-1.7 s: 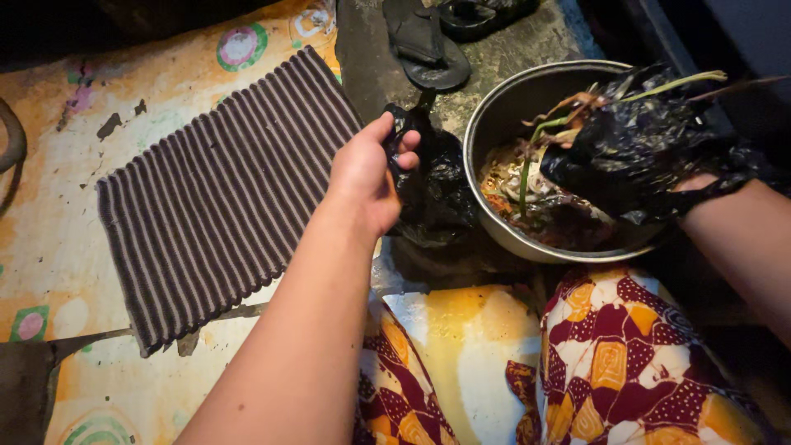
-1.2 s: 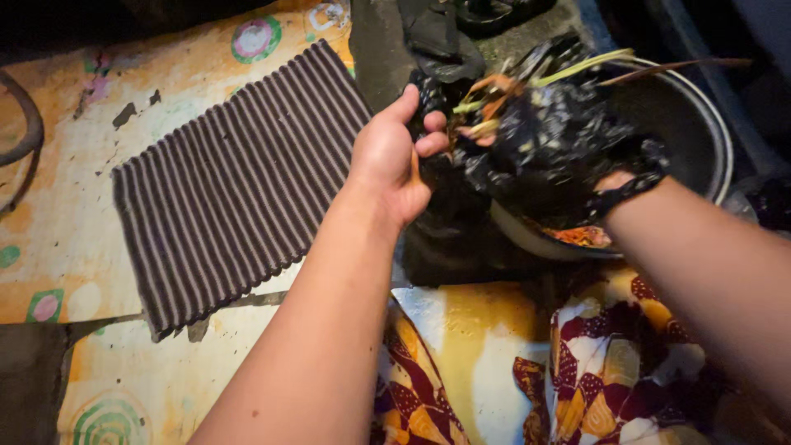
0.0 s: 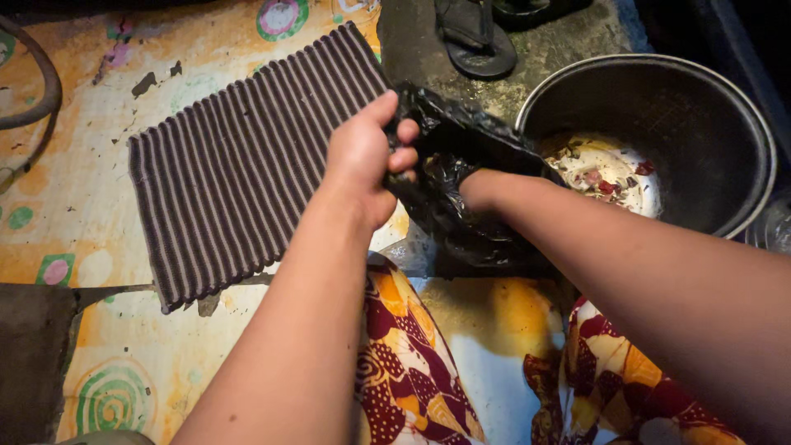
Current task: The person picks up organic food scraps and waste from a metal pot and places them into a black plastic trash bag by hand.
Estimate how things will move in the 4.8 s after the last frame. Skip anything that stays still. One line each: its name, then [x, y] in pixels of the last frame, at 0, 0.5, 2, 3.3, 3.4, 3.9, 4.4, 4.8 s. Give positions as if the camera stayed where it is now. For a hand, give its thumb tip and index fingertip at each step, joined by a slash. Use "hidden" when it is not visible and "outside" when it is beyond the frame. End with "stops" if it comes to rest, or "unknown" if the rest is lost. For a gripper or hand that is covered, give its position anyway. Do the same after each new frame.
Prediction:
black plastic trash bag: [460, 173] [455, 196] [472, 216] [433, 194] [428, 196] [428, 194] [429, 193] [450, 198]
left hand: [391, 95]/[403, 112] [393, 127]/[404, 137] [485, 139]/[449, 124] [506, 178]/[487, 144] [504, 177]/[486, 142] [504, 179]/[488, 146] [502, 176]/[485, 143] [486, 151]/[471, 140]
right hand: [447, 210]/[438, 206] [475, 179]/[460, 173] [633, 150]/[622, 159] [536, 230]/[537, 234] [546, 237]/[547, 241] [578, 199]/[583, 189] [587, 232]/[591, 233] [555, 227]/[554, 227]

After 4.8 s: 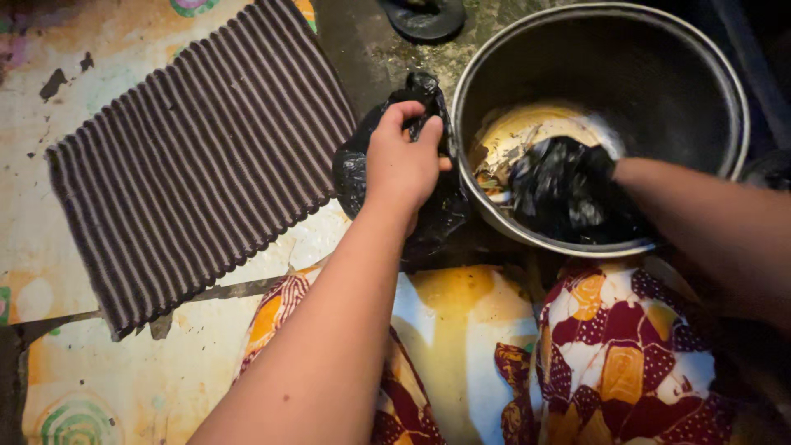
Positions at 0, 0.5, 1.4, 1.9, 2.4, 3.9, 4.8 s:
black plastic trash bag: [408, 179] [403, 193] [420, 165] [413, 178] [427, 166] [411, 166] [427, 164]
clump of pinkish food scraps: hidden hidden [555, 153] [423, 143] hidden hidden hidden
left hand: [440, 125]/[424, 114] [352, 97]/[355, 94] [348, 77]/[370, 85] [345, 37]/[369, 76] [401, 54]/[410, 89] [356, 108]/[363, 91] [475, 149]/[436, 115]
right hand: [526, 193]/[526, 193] [543, 201]/[546, 200] [575, 83]/[547, 95] [509, 70]/[469, 78] [453, 106]/[429, 118] [462, 81]/[440, 94] [535, 145]/[527, 156]

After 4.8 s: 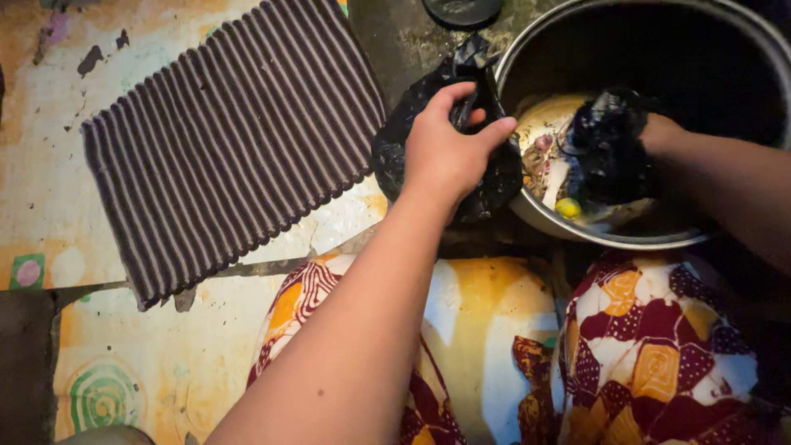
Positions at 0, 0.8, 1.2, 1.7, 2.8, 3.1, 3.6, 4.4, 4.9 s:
black plastic trash bag: [457, 142] [437, 130] [466, 142] [473, 146] [440, 155] [440, 166] [443, 161] [435, 150] [460, 152]
bunch of scraps with white stalks: [550, 173] hidden hidden [576, 134] [480, 92] [435, 132] hidden hidden hidden
left hand: [510, 127]/[470, 91] [499, 157]/[473, 99] [485, 130]/[465, 84] [420, 71]/[418, 57] [391, 88]/[409, 79] [391, 89]/[409, 77] [384, 93]/[398, 82] [377, 95]/[390, 82] [391, 95]/[402, 84]
right hand: [568, 130]/[558, 142] [580, 191]/[578, 189] [565, 167]/[559, 167] [637, 134]/[584, 123] [485, 113]/[471, 112] [450, 122]/[443, 126] [431, 132]/[421, 139] [517, 82]/[499, 92] [542, 123]/[534, 136]

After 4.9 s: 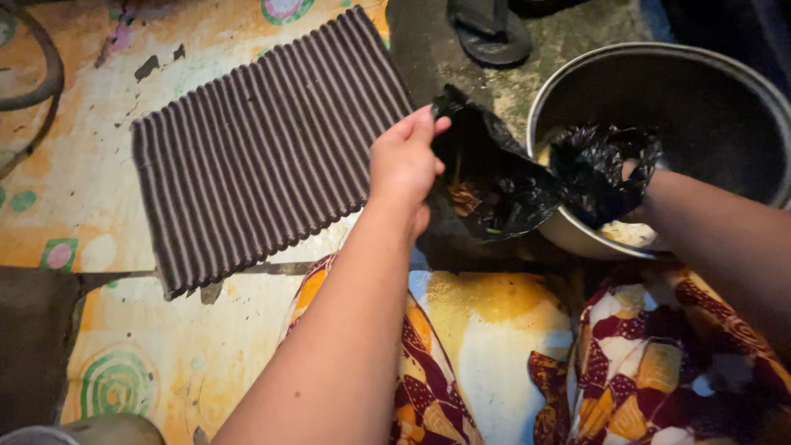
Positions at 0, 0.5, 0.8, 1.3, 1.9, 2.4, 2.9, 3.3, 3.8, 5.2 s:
black plastic trash bag: [488, 173] [501, 177] [497, 182] [480, 168] [487, 177] [487, 174] [484, 171] [489, 170] [486, 170] [460, 181]
clump of scraps with yellow-green peel: hidden hidden [605, 245] hidden hidden hidden [593, 184] [599, 160] [602, 107] hidden
left hand: [429, 116]/[439, 107] [463, 115]/[464, 103] [453, 109]/[464, 99] [404, 89]/[436, 101] [417, 95]/[448, 108] [419, 95]/[448, 107] [414, 90]/[439, 100] [415, 86]/[443, 94] [410, 83]/[439, 95] [360, 97]/[427, 108]
right hand: [563, 155]/[555, 166] [585, 181]/[583, 186] [575, 221]/[562, 210] [587, 233]/[587, 236] [586, 233]/[586, 236] [602, 223]/[600, 228] [617, 166]/[593, 165] [603, 167]/[582, 152] [602, 101]/[574, 90] [481, 170]/[467, 168]

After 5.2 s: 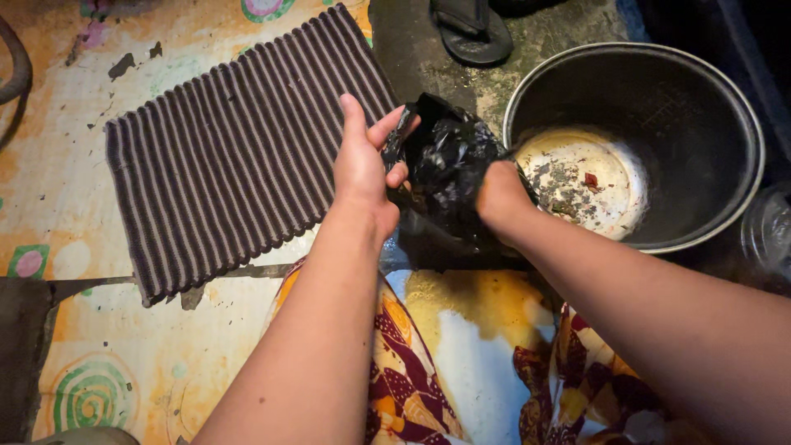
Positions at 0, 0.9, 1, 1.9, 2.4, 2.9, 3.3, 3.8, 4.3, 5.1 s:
black plastic trash bag: [445, 179] [457, 173] [455, 180] [457, 185] [457, 182] [454, 182] [455, 185] [456, 192] [459, 183] [438, 174]
clump of orange and pale peelings: hidden hidden [531, 213] [531, 213] [531, 213] hidden hidden hidden [544, 212] [538, 81]
left hand: [343, 97]/[410, 108] [397, 90]/[414, 110] [418, 95]/[426, 109] [473, 136]/[448, 123] [450, 115]/[445, 112] [446, 116]/[447, 114] [443, 113]/[446, 112] [429, 108]/[437, 110] [407, 95]/[422, 111] [357, 98]/[392, 109]
right hand: [465, 169]/[452, 167] [605, 68]/[580, 80] [615, 113]/[595, 121] [551, 237]/[547, 240] [557, 186]/[549, 184] [537, 234]/[527, 226] [565, 240]/[556, 241] [577, 234]/[570, 234] [578, 203]/[563, 202] [552, 107]/[527, 90]

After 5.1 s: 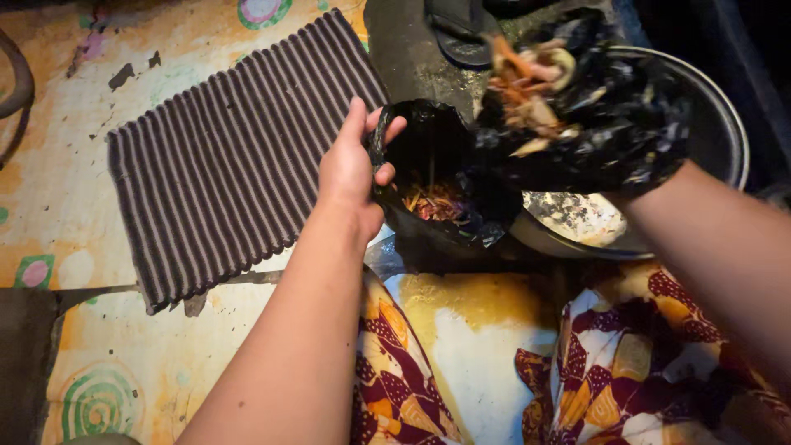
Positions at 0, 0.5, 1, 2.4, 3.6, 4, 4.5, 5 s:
black plastic trash bag: [439, 176] [422, 190] [425, 185] [448, 185] [436, 181] [435, 186] [434, 183] [434, 178]
clump of orange and pale peelings: [529, 87] [404, 178] [401, 201] hidden hidden hidden hidden hidden
left hand: [356, 101]/[391, 111] [344, 115]/[384, 119] [350, 120]/[383, 123] [505, 170]/[463, 141] [498, 187]/[470, 147] [497, 189]/[469, 150] [501, 186]/[473, 146] [499, 182]/[472, 144]
right hand: [551, 106]/[526, 91] [432, 163]/[407, 158] [442, 147]/[424, 151] [573, 209]/[564, 197] [580, 256]/[577, 252] [594, 227]/[592, 228] [601, 215]/[584, 213] [613, 242]/[607, 235]

